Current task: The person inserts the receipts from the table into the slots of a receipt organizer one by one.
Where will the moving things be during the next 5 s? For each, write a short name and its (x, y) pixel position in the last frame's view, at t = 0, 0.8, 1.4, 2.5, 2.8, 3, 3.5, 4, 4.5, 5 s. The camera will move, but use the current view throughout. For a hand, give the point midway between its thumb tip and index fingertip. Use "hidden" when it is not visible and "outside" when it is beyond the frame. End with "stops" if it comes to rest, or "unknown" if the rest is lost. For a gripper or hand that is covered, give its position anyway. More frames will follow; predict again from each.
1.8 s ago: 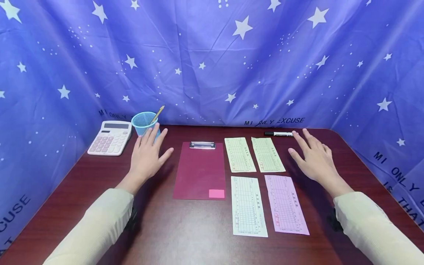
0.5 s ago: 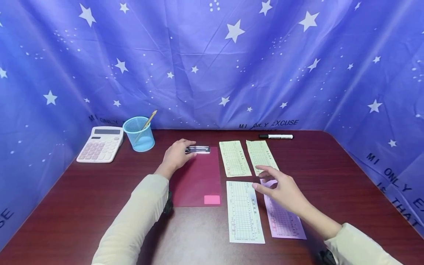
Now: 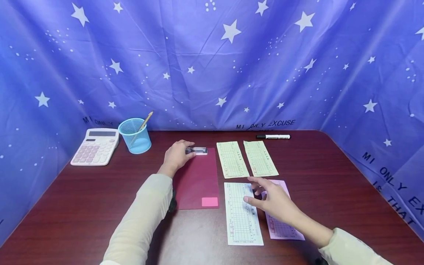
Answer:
maroon clipboard: (195, 178) (196, 180) (196, 181) (196, 182) (195, 182) (195, 182) (195, 182) (197, 183) (196, 185) (191, 188)
left hand: (197, 149) (196, 153) (194, 154) (194, 155) (194, 153) (194, 153) (193, 154) (193, 155) (192, 156) (186, 159)
right hand: (250, 190) (249, 201) (247, 199) (250, 203) (251, 207) (251, 207) (251, 206) (253, 201) (255, 208) (252, 208)

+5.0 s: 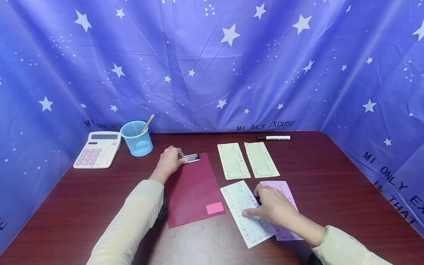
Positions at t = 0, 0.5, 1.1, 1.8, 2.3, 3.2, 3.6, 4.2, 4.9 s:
white receipt: (247, 213) (245, 212) (249, 209) (248, 197) (225, 191) (196, 194) (195, 195) (193, 196) (188, 181)
right hand: (253, 208) (252, 211) (253, 199) (257, 198) (237, 187) (204, 185) (207, 187) (206, 196) (197, 182)

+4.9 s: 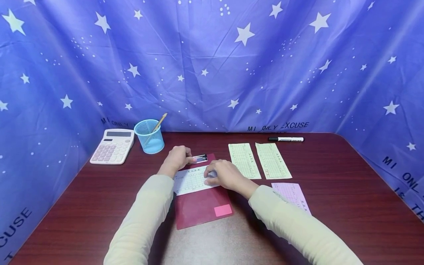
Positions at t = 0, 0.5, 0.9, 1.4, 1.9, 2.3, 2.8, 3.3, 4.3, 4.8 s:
white receipt: (199, 180) (196, 172) (195, 172) (196, 172) (196, 170) stops
right hand: (207, 181) (205, 174) (208, 170) (211, 165) (209, 168) (208, 169) (207, 168) (211, 164) (268, 165) (303, 187)

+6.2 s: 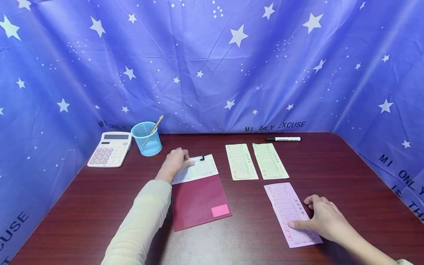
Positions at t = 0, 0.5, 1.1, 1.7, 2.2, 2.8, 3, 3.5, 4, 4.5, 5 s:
pink receipt: (291, 214) (292, 212) (292, 209) (284, 215) (276, 213) (267, 195) (255, 186) (221, 181) (199, 181) (194, 180) (194, 179)
right hand: (302, 214) (301, 216) (306, 207) (297, 210) (297, 219) (287, 192) (275, 182) (238, 173) (215, 171) (209, 172) (210, 172)

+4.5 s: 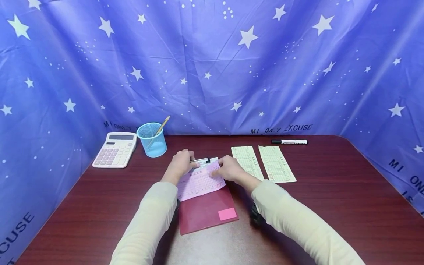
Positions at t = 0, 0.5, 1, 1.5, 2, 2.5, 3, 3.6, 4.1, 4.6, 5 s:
pink receipt: (201, 182) (200, 181) (200, 175) (200, 171) (200, 171) (201, 172) (202, 172) stops
right hand: (215, 174) (216, 175) (216, 172) (214, 170) (215, 169) (217, 172) (220, 172) (220, 172) (237, 163) (256, 170) (253, 172)

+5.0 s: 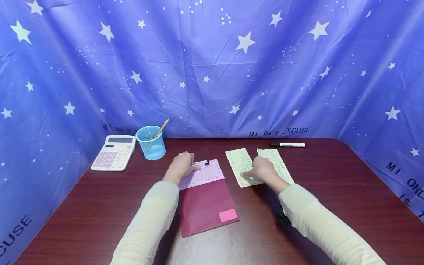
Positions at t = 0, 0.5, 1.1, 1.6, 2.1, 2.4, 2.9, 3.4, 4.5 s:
pale yellow receipt: (244, 167) (244, 168) (245, 167) (244, 164) (239, 162) (220, 179) (204, 186) (205, 185) (199, 182)
right hand: (251, 174) (253, 176) (255, 174) (258, 166) (253, 159) (233, 171) (217, 177) (223, 176) (217, 175)

